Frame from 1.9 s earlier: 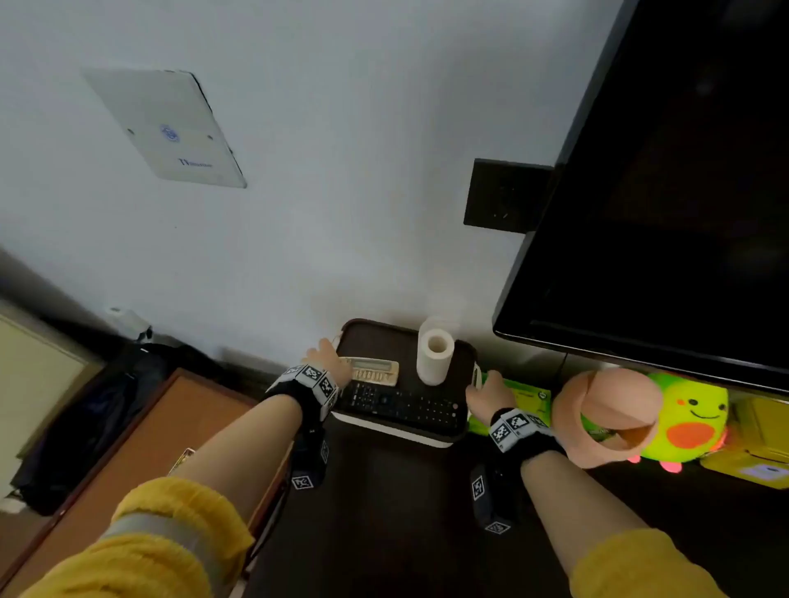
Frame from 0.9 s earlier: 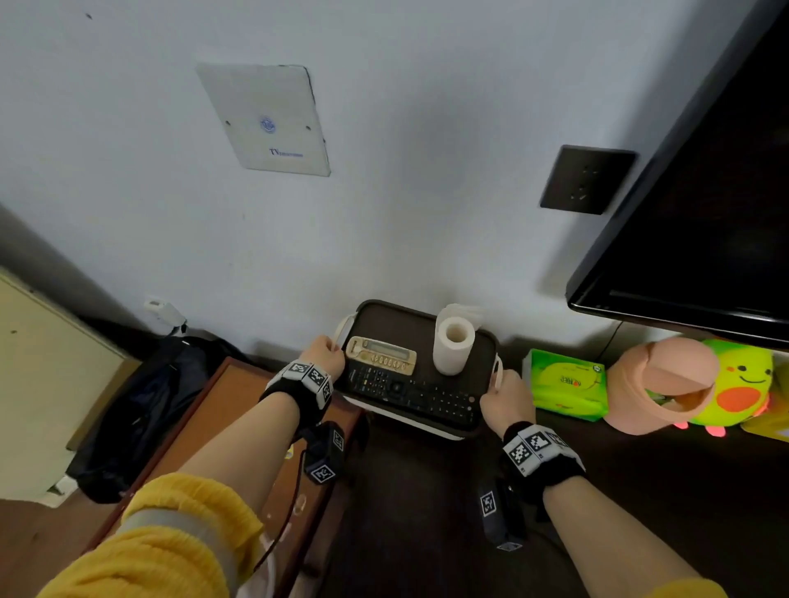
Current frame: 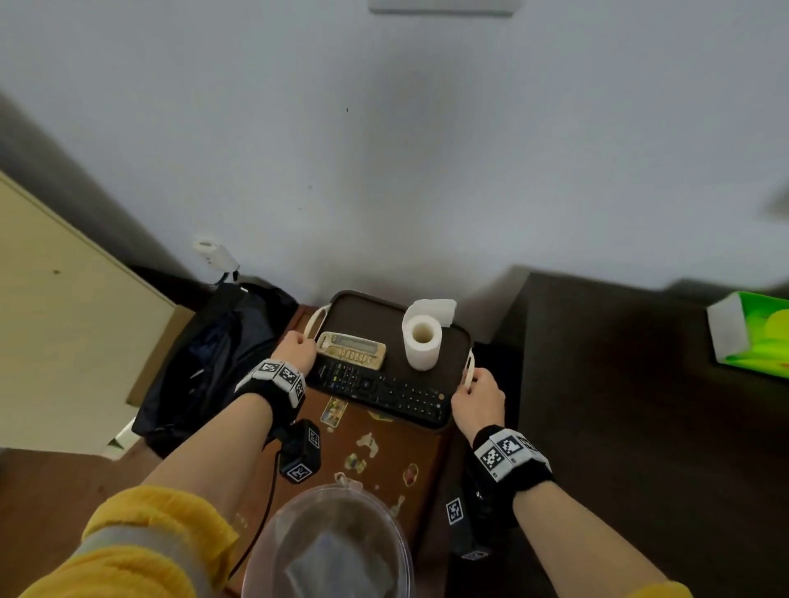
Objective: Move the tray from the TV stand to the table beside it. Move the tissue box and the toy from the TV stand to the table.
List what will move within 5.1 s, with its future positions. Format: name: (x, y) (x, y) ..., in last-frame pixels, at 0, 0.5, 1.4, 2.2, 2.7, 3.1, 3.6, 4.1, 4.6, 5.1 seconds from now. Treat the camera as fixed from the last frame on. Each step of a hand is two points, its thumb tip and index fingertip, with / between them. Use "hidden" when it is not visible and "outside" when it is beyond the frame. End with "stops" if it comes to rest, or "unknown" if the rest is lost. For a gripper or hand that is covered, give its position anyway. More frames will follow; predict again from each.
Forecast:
dark tray with white handles, holding remotes and a paper roll: (390, 359) (395, 376) (405, 375) stops
green tissue pack: (756, 333) (756, 333) (756, 333) (756, 333) (765, 350) (746, 351) (505, 409) (232, 471) (209, 526) (210, 517)
small peach-pink swing-lid bin: outside outside outside outside outside outside (641, 357) (309, 418) (266, 443) (235, 447)
left hand: (308, 342)/(305, 347) (328, 362)/(321, 361) (475, 305)/(468, 287) outside (776, 351)/(781, 298) (757, 386)/(741, 310) (482, 460)/(467, 369) (227, 530)/(178, 473) (227, 570)/(169, 530) (235, 550)/(171, 503)
right hand: (464, 386)/(461, 379) (457, 407)/(455, 395) (577, 360)/(578, 318) outside outside outside (629, 413)/(684, 281) (275, 476)/(295, 357) (243, 482)/(243, 402) (226, 500)/(203, 429)

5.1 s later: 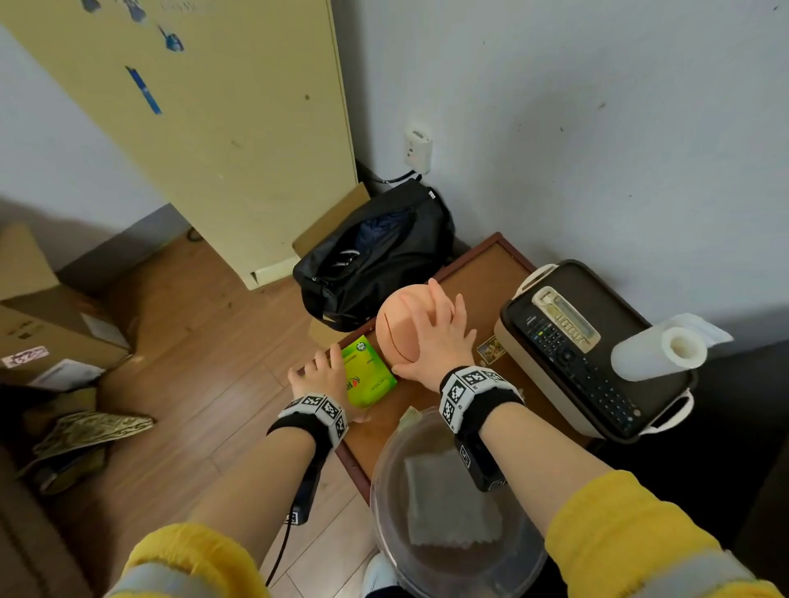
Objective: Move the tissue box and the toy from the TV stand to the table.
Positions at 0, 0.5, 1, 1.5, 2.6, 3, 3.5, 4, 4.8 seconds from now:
green tissue pack: (360, 374) hidden hidden hidden hidden hidden (345, 362) stops
green avocado plush toy: outside outside outside outside outside outside outside outside (574, 352)
yellow tin box: outside outside outside outside outside outside outside outside (634, 438)
left hand: (371, 414)/(333, 343) (447, 364)/(418, 351) outside outside outside outside outside outside (622, 399)/(575, 266)
right hand: (396, 368)/(405, 293) (508, 355)/(505, 313) outside unknown

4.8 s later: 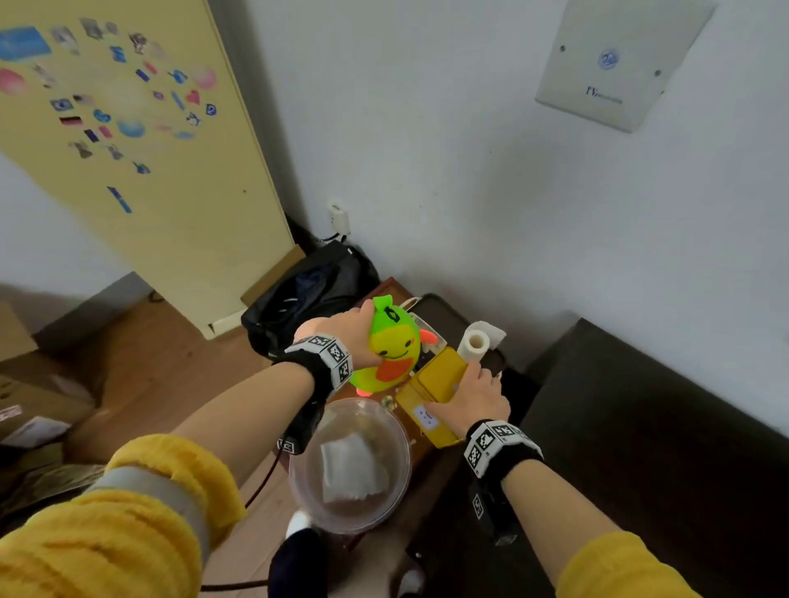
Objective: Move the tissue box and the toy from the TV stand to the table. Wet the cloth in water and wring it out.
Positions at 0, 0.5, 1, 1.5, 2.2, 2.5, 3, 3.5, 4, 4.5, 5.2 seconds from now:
green avocado plush toy: (390, 346) (389, 357) (391, 362) (384, 374) (383, 369) (376, 369) stops
yellow tin box: (438, 396) (419, 386) (419, 398) (415, 402) (412, 400) (418, 408) stops
pink cleaning cloth: (353, 467) (353, 467) (353, 467) (353, 467) (353, 467) (353, 467) (353, 467) (346, 465) (333, 468) (342, 463) (329, 461)
left hand: (388, 362)/(372, 299) (366, 361)/(376, 320) (371, 368)/(380, 326) (371, 377)/(378, 339) (365, 364)/(367, 342) (346, 396)/(343, 385) (321, 458)/(327, 461) (333, 456)/(336, 448) (342, 438)/(341, 456) (337, 440)/(338, 443) (338, 443)/(340, 457)
right hand: (424, 401)/(471, 367) (394, 395)/(442, 368) (394, 404)/(440, 376) (389, 407)/(438, 382) (404, 413)/(421, 382) (365, 466)/(377, 433) (346, 491)/(358, 461) (346, 482)/(356, 473) (336, 446)/(327, 457) (334, 485)/(357, 452) (323, 453)/(314, 453)

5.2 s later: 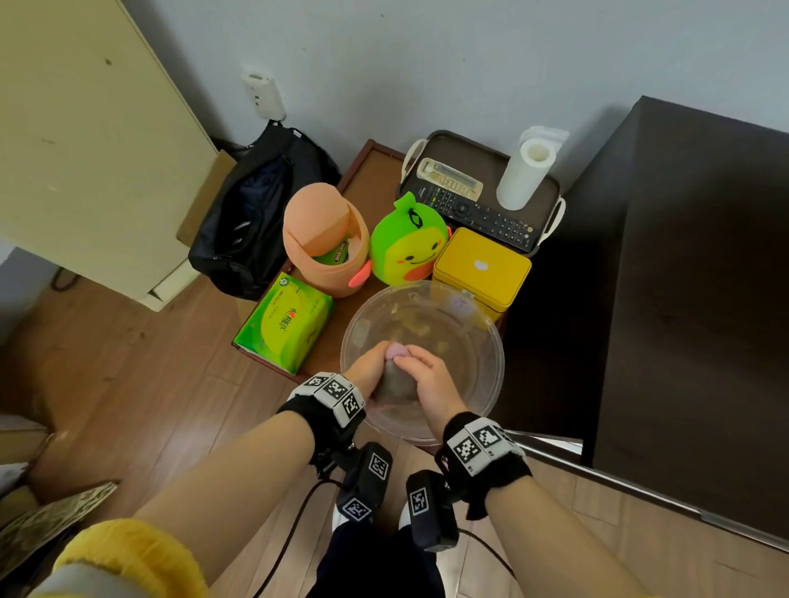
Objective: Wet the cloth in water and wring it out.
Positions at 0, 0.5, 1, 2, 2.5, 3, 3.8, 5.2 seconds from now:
pink cleaning cloth: (396, 370) (403, 354) (410, 368) (405, 358) (406, 348) (411, 360) (408, 365) (430, 340)
left hand: (396, 346)/(407, 361) (398, 346)/(406, 348) (400, 350)/(401, 360) (391, 348)/(401, 332) (418, 328)/(405, 300) (409, 337)/(408, 341) (426, 339)/(435, 309) (411, 365)/(415, 341)
right hand: (392, 359)/(382, 362) (420, 378)/(423, 346) (419, 402)/(428, 403) (413, 379)/(408, 375) (396, 354)/(404, 348) (424, 359)/(408, 345) (395, 366)/(430, 325) (437, 349)/(445, 335)

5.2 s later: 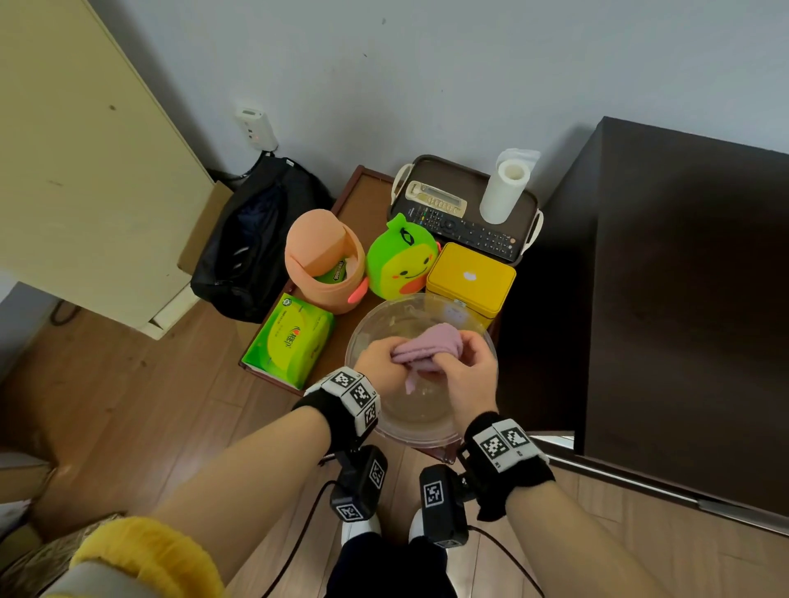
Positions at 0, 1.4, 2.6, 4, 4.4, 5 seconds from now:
pink cleaning cloth: (428, 348) (431, 362) (411, 365) (421, 384) (424, 380) (413, 379)
left hand: (411, 372)/(414, 350) (412, 385)/(441, 323) (403, 370)/(398, 366) (385, 399)/(401, 376) (415, 366)/(422, 348) (411, 382)/(402, 372)
right hand: (434, 355)/(440, 342) (417, 384)/(416, 367) (409, 380)/(415, 378) (405, 407)/(410, 405) (405, 384)/(412, 374) (412, 380)/(416, 365)

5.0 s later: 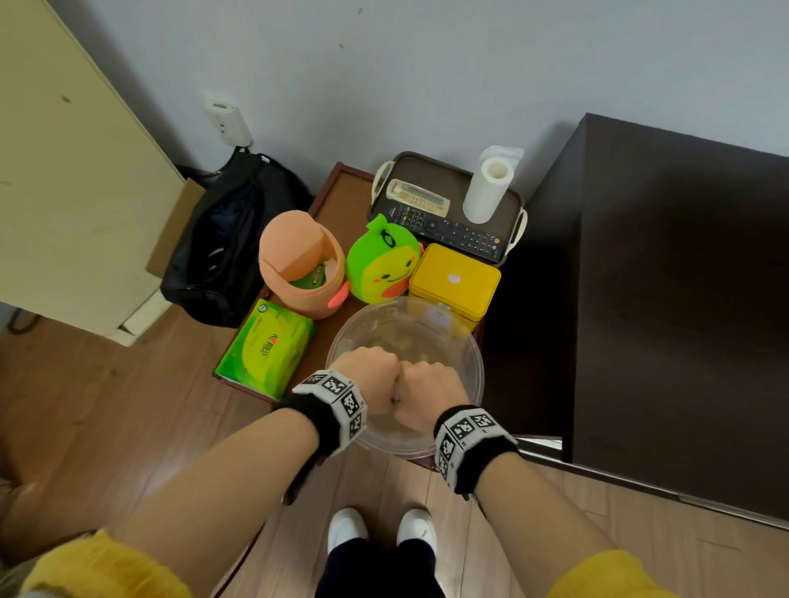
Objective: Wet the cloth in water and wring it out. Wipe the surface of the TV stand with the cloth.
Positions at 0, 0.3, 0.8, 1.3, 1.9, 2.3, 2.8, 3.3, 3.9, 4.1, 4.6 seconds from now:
pink cleaning cloth: (397, 388) (395, 378) (394, 384) (399, 377) (391, 370) (373, 324) (532, 340) outside outside outside outside
left hand: (395, 391)/(386, 380) (392, 388)/(384, 378) (395, 395)/(382, 395) (404, 398)/(389, 366) (386, 355)/(355, 361) (370, 289)/(388, 285) (507, 272)/(463, 254) outside outside outside outside
right hand: (397, 390)/(400, 373) (392, 377)/(400, 362) (398, 396)/(408, 380) (400, 387)/(406, 348) (412, 352)/(413, 363) (404, 354)/(406, 302) (560, 315)/(656, 319) outside outside outside outside

